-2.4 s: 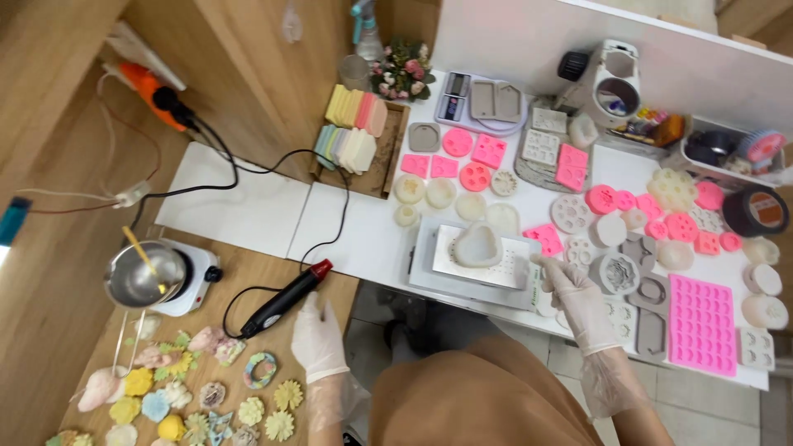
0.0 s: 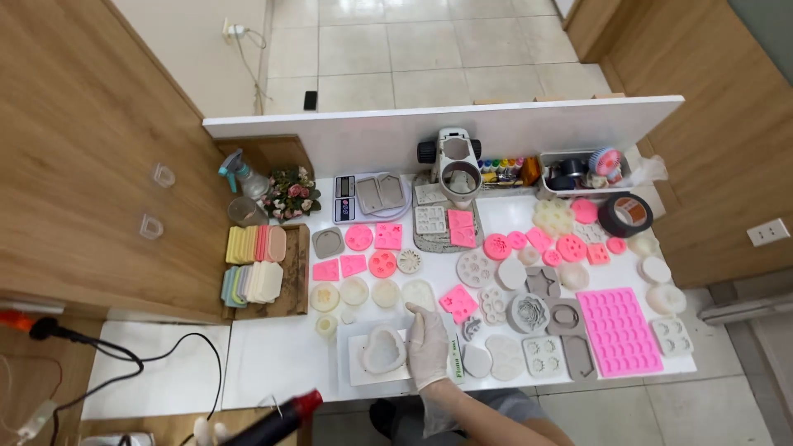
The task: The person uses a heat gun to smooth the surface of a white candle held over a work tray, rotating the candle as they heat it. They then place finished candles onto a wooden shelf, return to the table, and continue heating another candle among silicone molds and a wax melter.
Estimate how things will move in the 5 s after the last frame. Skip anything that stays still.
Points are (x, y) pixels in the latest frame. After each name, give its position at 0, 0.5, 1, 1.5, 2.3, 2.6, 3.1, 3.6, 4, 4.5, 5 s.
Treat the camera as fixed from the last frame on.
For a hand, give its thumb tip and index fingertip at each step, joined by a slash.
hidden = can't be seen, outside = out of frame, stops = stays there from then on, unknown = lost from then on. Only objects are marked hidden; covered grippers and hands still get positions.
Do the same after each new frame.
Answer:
black heat gun with red nozzle: hidden (298, 428) (333, 375) (335, 380) (327, 391) (324, 392) (322, 393) (320, 393) (316, 396) (329, 395) (321, 387)
right hand: (416, 318)/(409, 307) (427, 320)/(418, 309) (433, 324)/(418, 322) (422, 343)/(414, 338) (422, 347)/(414, 342) stops

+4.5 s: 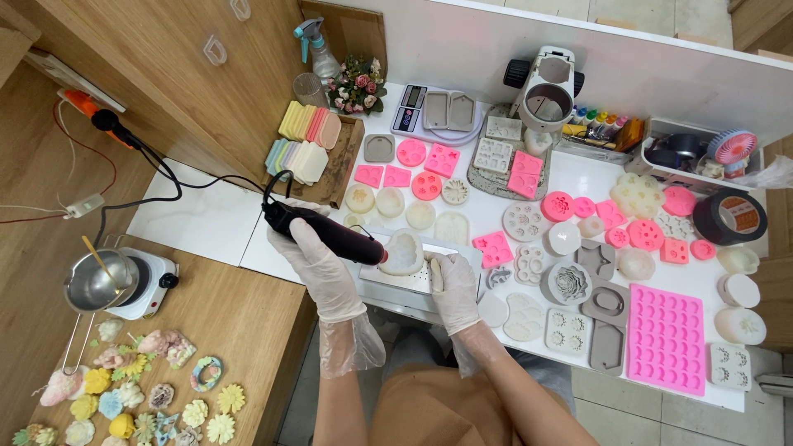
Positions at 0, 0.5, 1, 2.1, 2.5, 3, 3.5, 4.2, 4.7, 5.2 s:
black heat gun with red nozzle: (325, 234) (321, 226) (332, 198) (377, 175) (369, 175) (398, 163) (390, 177) (356, 230) (334, 275) (343, 267)
left hand: (295, 219)/(292, 205) (289, 210)/(287, 194) (308, 187)/(304, 171) (371, 154)/(364, 140) (361, 158)/(351, 143) (389, 138)/(373, 130) (383, 152)/(363, 150) (342, 222)/(321, 212) (303, 275)/(292, 253) (317, 277)/(306, 250)
right hand: (432, 264)/(428, 258) (430, 265)/(424, 258) (426, 265)/(419, 257) (427, 267)/(422, 260) (430, 261)/(425, 256) (438, 259)/(429, 253) (428, 265)/(418, 254) (428, 266)/(419, 257) (435, 281)/(426, 269) (446, 269)/(429, 257)

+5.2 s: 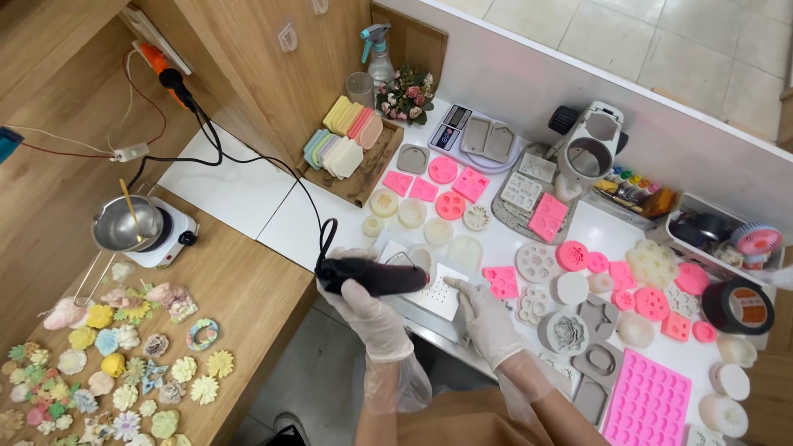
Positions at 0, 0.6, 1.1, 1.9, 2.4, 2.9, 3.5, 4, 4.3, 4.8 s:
black heat gun with red nozzle: (373, 276) (394, 241) (380, 251) (330, 275) (364, 255) (398, 251) (347, 268) (338, 274) (336, 274) (343, 275)
left hand: (349, 282)/(340, 251) (372, 236)/(362, 226) (362, 248)/(349, 234) (303, 275)/(298, 242) (347, 248)/(337, 221) (395, 242)/(381, 219) (332, 264)/(320, 239) (315, 270)/(309, 246) stops
right hand: (463, 297)/(448, 281) (464, 289)/(451, 282) (458, 287)/(446, 280) (460, 326)/(453, 310) (480, 334)/(475, 316) (506, 340)/(497, 315) (445, 272)/(451, 254) (434, 253)/(440, 245) (443, 254)/(451, 247) (430, 257)/(437, 250)

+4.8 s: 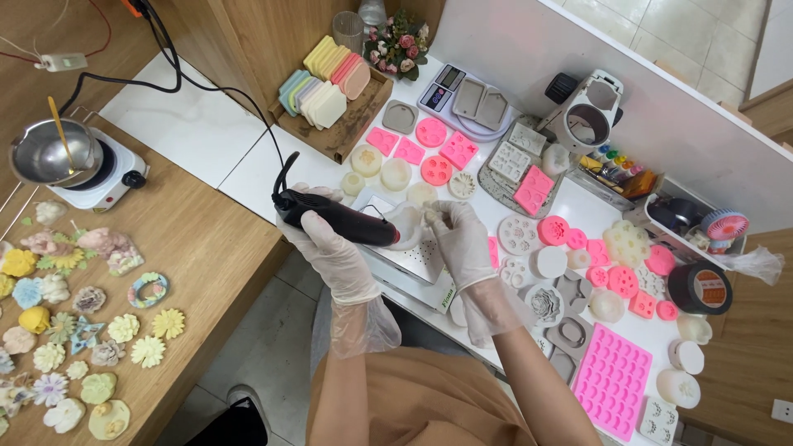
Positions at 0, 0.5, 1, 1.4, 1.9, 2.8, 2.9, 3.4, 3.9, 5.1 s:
black heat gun with red nozzle: (337, 221) (341, 221) (340, 224) (334, 228) (336, 232) (263, 212) (266, 217) (279, 239) (289, 239) (328, 234)
translucent white heart-shaped mold: (404, 227) (404, 226) (399, 225) (400, 223) (396, 229) (379, 229) (381, 229) (390, 226) (411, 232) (411, 232)
left hand: (308, 211)/(300, 189) (311, 214)/(303, 191) (313, 221)/(300, 197) (304, 228)/(295, 203) (303, 231)/(298, 208) (200, 215)/(204, 180) (201, 220)/(208, 186) (216, 247)/(219, 213) (223, 248)/(232, 213) (270, 240)/(278, 205)
right hand: (425, 214)/(432, 208) (427, 209)/(430, 203) (422, 221)/(426, 215) (418, 201)/(421, 192) (401, 209)/(401, 201) (368, 232)/(376, 229) (371, 232)/(376, 227) (409, 243)/(411, 235) (481, 245)/(471, 232) (463, 242)/(455, 234)

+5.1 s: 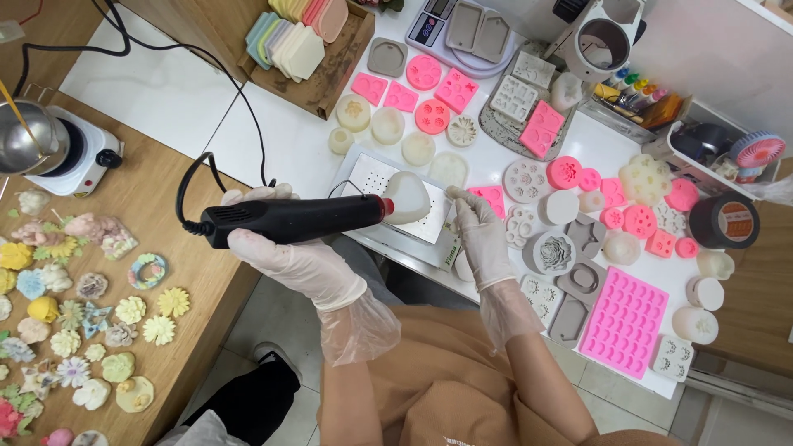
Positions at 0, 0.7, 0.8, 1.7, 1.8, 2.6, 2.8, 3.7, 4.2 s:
black heat gun with red nozzle: (297, 219) (317, 212) (317, 211) (328, 218) (329, 218) (337, 219) (338, 219) (336, 177) (344, 176)
left hand: (228, 237)/(238, 191) (264, 220)/(266, 178) (261, 219)/(263, 179) (272, 224)/(275, 186) (273, 226)/(273, 188) (286, 225)/(286, 187) (287, 224)/(292, 190) (292, 176)/(286, 145) (299, 172)/(290, 142)
right hand: (459, 202)/(451, 192) (468, 215)/(454, 210) (468, 215)/(456, 209) (475, 211)/(462, 211) (474, 211)/(461, 212) stops

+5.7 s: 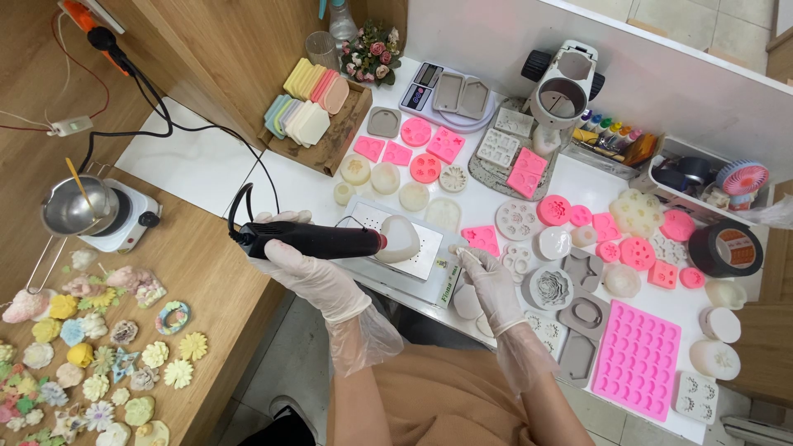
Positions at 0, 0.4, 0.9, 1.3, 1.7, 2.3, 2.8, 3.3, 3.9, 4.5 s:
black heat gun with red nozzle: (313, 242) (321, 240) (335, 214) (330, 221) (307, 241) (307, 241) (304, 243) (300, 243) (279, 248) (282, 250)
left hand: (270, 240)/(274, 219) (276, 242)/(276, 216) (305, 204)/(301, 185) (294, 212)/(293, 193) (261, 236)/(262, 215) (262, 237)/(267, 216) (259, 240)/(264, 222) (264, 241)/(264, 222) (232, 252)/(240, 230) (233, 253)/(240, 231)
right hand: (462, 254)/(452, 253) (461, 258)/(452, 250) (465, 259)/(453, 252) (463, 260)/(454, 251) (470, 253)/(454, 243) (447, 262)/(439, 250) (428, 246)/(428, 238) (394, 246)/(389, 237) (394, 242)/(389, 233) (388, 251)/(379, 243)

